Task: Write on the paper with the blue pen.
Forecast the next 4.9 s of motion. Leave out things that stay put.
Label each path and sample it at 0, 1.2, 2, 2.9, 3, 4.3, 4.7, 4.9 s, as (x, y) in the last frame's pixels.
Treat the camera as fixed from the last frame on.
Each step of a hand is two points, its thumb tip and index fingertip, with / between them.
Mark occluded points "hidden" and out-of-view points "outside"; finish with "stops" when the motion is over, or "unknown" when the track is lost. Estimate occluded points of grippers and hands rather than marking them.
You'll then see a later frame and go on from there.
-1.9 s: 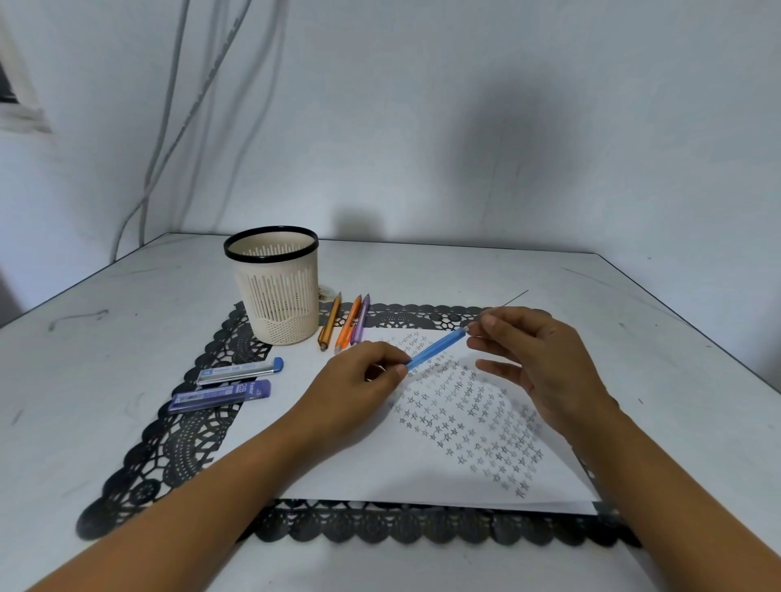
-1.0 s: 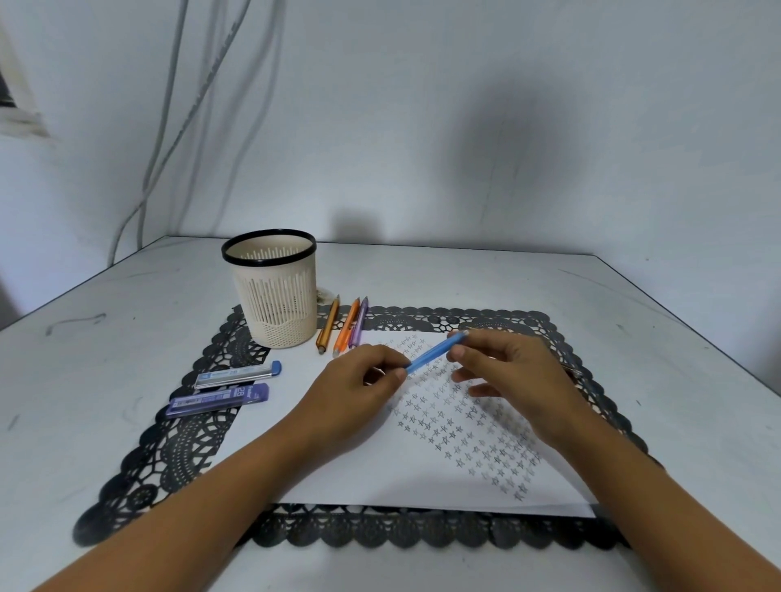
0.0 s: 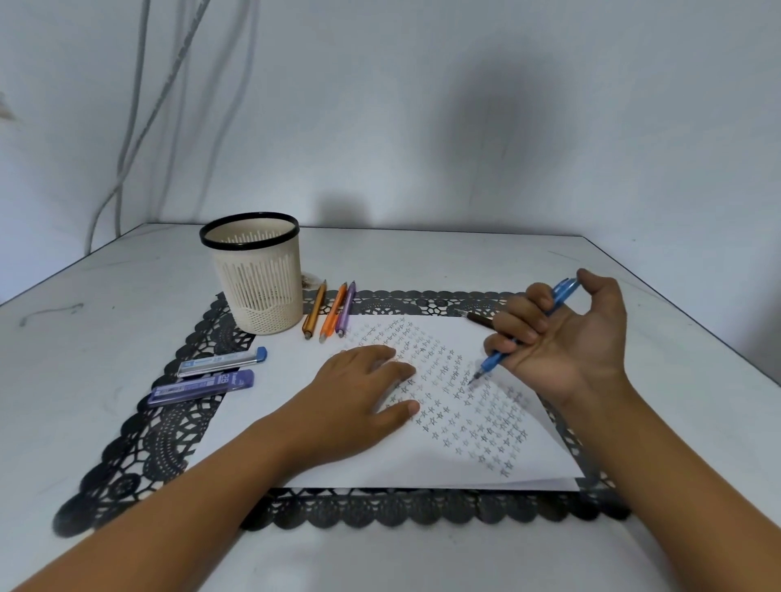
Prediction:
blue mechanical pencil: (525, 331) (528, 299) (557, 319) (546, 317) (547, 319) (554, 321) (554, 324) (558, 318)
right hand: (573, 274)/(551, 310) (486, 310)/(477, 300) (514, 347)/(514, 350) (505, 354)/(509, 356) (507, 355)/(509, 355) (513, 349)/(515, 358) (513, 354)/(515, 361) (514, 349)/(518, 354)

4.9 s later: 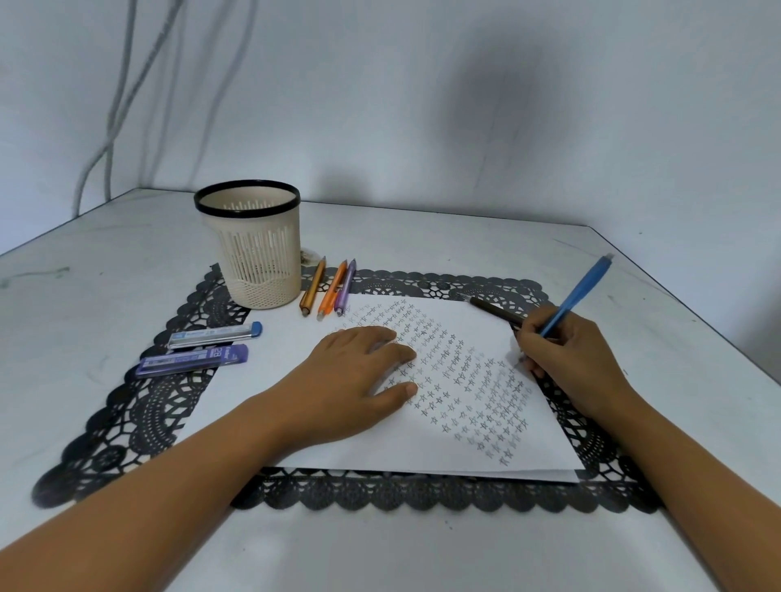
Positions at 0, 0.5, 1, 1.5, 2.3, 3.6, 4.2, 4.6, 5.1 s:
blue mechanical pencil: (566, 306) (575, 301) (468, 272) (452, 292) (474, 316) (434, 249) (350, 281) (344, 278) (329, 275)
left hand: (417, 386)/(420, 347) (419, 384)/(421, 346) (411, 326)/(417, 320) (400, 331)/(402, 339) (420, 367)/(428, 361) (351, 283)/(349, 273) (400, 367)/(399, 328) stops
right hand: (518, 336)/(522, 342) (530, 321)/(534, 329) (432, 295)/(431, 292) (501, 237)/(457, 257) (522, 260)/(504, 291) (490, 235)/(482, 238) (373, 293)/(366, 284) (351, 295)/(351, 289) (326, 298)/(325, 289)

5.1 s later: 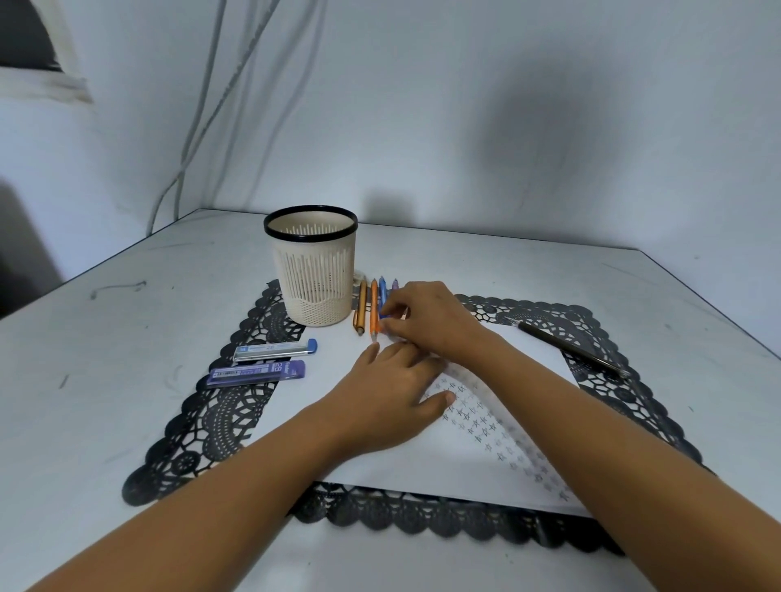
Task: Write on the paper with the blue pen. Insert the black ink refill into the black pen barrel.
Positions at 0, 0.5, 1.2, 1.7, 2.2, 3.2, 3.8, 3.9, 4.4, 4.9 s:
black mechanical pencil: (570, 349) (532, 330) (544, 321) (478, 362) (444, 344) (443, 377) (442, 384) (457, 386) (441, 386) (441, 386)
small translucent pencil cap: (624, 375) hidden hidden hidden (495, 336) hidden hidden hidden hidden hidden
left hand: (451, 389)/(454, 352) (450, 390)/(450, 350) (463, 380)/(464, 336) (459, 369)/(461, 343) (437, 345)/(442, 328) (448, 373)/(452, 358) (457, 383)/(452, 354) (460, 374)/(454, 344) (312, 356)/(319, 333) (273, 347)/(281, 345)
right hand: (378, 318)/(376, 309) (534, 322)/(529, 316) (554, 331)/(548, 317) (457, 358)/(460, 345) (494, 338)/(491, 321) (505, 355)/(495, 350) (497, 364)/(487, 344) (498, 367)/(489, 343) (497, 362)/(488, 340) (499, 355)/(490, 340)

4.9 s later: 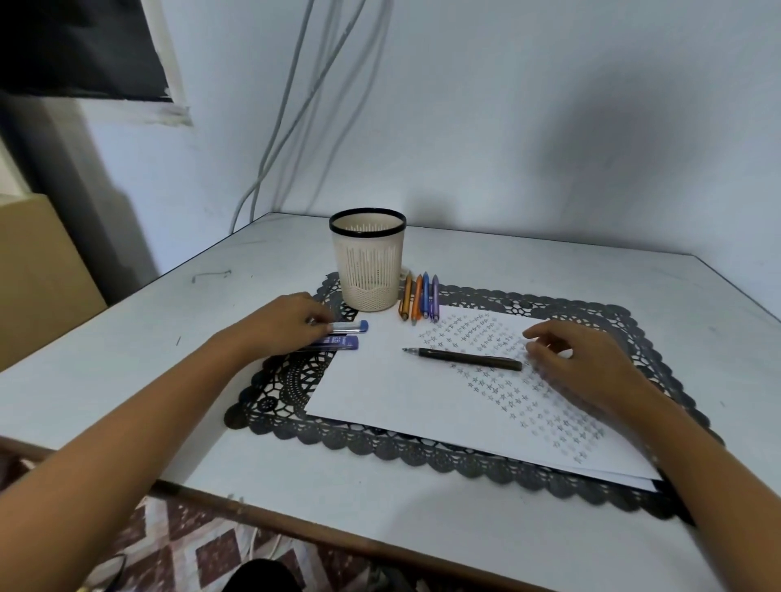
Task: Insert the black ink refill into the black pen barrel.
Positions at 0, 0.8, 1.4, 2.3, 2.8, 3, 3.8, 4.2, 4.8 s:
clear lead case with blue cap: (338, 327) (431, 318) (489, 324) (468, 322) (464, 307) (463, 308) (480, 332) stops
left hand: (332, 325)/(338, 325) (423, 318)/(422, 319) (476, 330)/(477, 328) (463, 325)/(473, 316) (462, 304)/(457, 290) (460, 304)/(453, 293) (478, 348)/(481, 335) stops
right hand: (528, 342)/(522, 329) (523, 308)/(505, 302) (520, 321)/(507, 325) (505, 336)/(496, 340) (486, 350)/(478, 353) (488, 347)/(480, 352) (522, 315)/(515, 325) (530, 310)/(529, 332) (525, 322)/(520, 325)

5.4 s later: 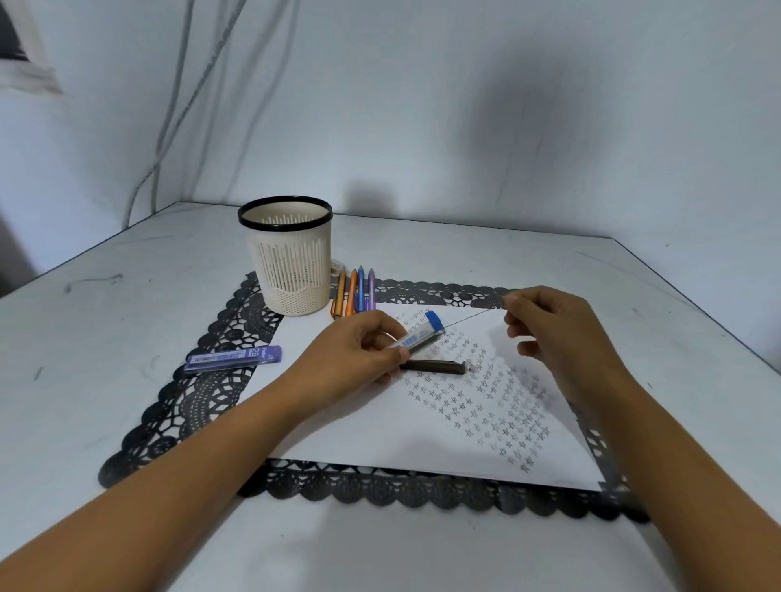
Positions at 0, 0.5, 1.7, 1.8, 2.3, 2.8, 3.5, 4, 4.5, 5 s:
clear lead case with blue cap: (411, 339) (409, 332) (436, 348) (436, 349) (432, 356) (417, 333) (264, 319) (242, 336) stops
thin pencil lead: (475, 315) (445, 353) hidden hidden hidden hidden hidden hidden hidden hidden
left hand: (410, 348)/(415, 339) (406, 342)/(408, 334) (443, 360)/(434, 343) (439, 360)/(434, 345) (436, 363)/(442, 351) (422, 342)/(428, 323) (273, 317)/(285, 311) (245, 333)/(254, 330) (288, 310)/(292, 304) (416, 359)/(421, 350)
right hand: (507, 296)/(497, 304) (476, 336)/(471, 342) (469, 307)/(423, 302) (467, 313)/(422, 307) (470, 328)/(430, 313) (460, 327)/(440, 311) (476, 324)/(465, 319) (477, 324)/(466, 322) (464, 343)/(456, 341) (463, 356)/(459, 354)

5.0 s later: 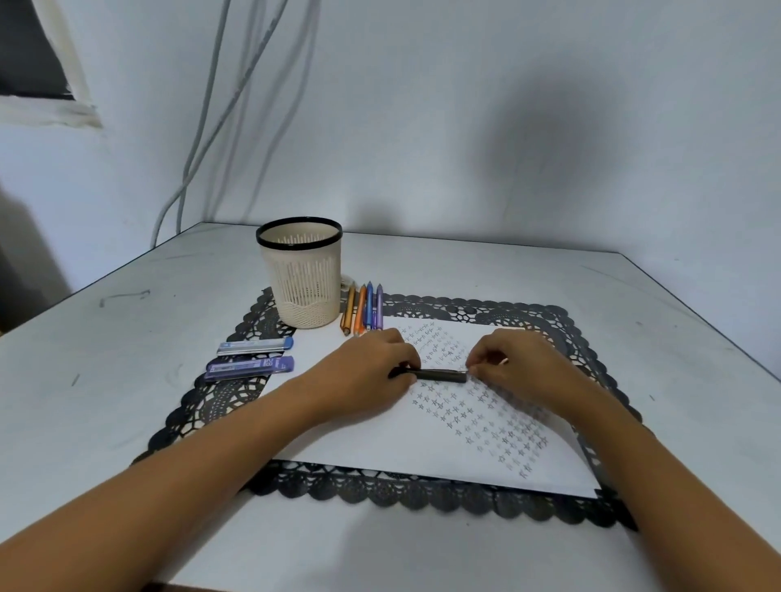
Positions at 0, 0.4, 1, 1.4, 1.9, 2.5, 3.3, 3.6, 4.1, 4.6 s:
black mechanical pencil: (419, 373) (415, 368) (413, 356) (409, 343) (410, 341) (412, 341) (413, 340) (412, 341) (415, 345) (409, 337)
thin pencil lead: hidden hidden (482, 330) (494, 304) (491, 302) (488, 305) (491, 303) hidden hidden hidden
left hand: (420, 369)/(425, 360) (418, 367)/(424, 358) (410, 356)/(420, 351) (405, 347)/(414, 342) (408, 347)/(416, 340) (409, 345)/(418, 341) (410, 344)/(418, 338) (410, 345)/(419, 339) (413, 349)/(422, 345) (410, 342)/(417, 337)
right hand: (466, 367)/(463, 364) (469, 358)/(468, 366) (472, 336)/(467, 330) (469, 325)/(462, 323) (470, 324)/(460, 318) (461, 324)/(458, 319) (462, 323)/(456, 316) (472, 309)/(452, 318) (457, 316)/(430, 328) (429, 338)/(432, 348)

